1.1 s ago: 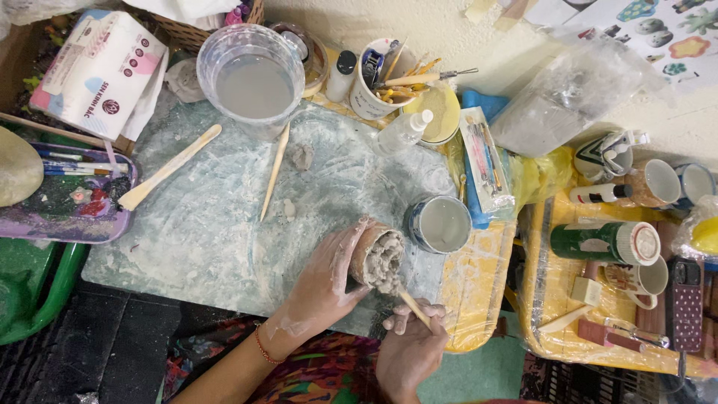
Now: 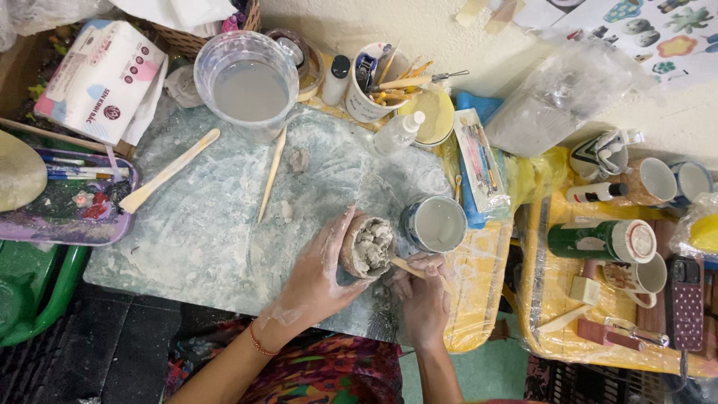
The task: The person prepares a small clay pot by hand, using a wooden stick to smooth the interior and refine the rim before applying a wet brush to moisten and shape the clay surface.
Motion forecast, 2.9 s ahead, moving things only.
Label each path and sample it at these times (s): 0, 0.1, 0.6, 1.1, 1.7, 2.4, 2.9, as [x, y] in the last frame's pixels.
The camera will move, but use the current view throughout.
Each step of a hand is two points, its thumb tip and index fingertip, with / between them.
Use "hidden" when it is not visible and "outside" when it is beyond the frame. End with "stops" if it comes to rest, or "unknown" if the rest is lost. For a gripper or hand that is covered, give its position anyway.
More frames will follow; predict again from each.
small brown pot filled with grey clay: [368, 247] [365, 247] [361, 267] [359, 267] [360, 267] [360, 267] [355, 260]
wooden sculpting stick: [411, 268] [407, 271] [400, 292] [389, 289] [390, 286] [384, 286] [394, 293]
left hand: [372, 281]/[348, 206] [369, 282]/[347, 207] [371, 302]/[356, 216] [364, 304]/[364, 233] [364, 303]/[364, 235] [364, 305]/[365, 235] [366, 296]/[359, 225]
right hand: [432, 269]/[418, 270] [429, 267]/[407, 270] [398, 298]/[407, 300] [398, 288]/[399, 299] [400, 283]/[402, 297] [394, 281]/[395, 297] [404, 285]/[398, 298]

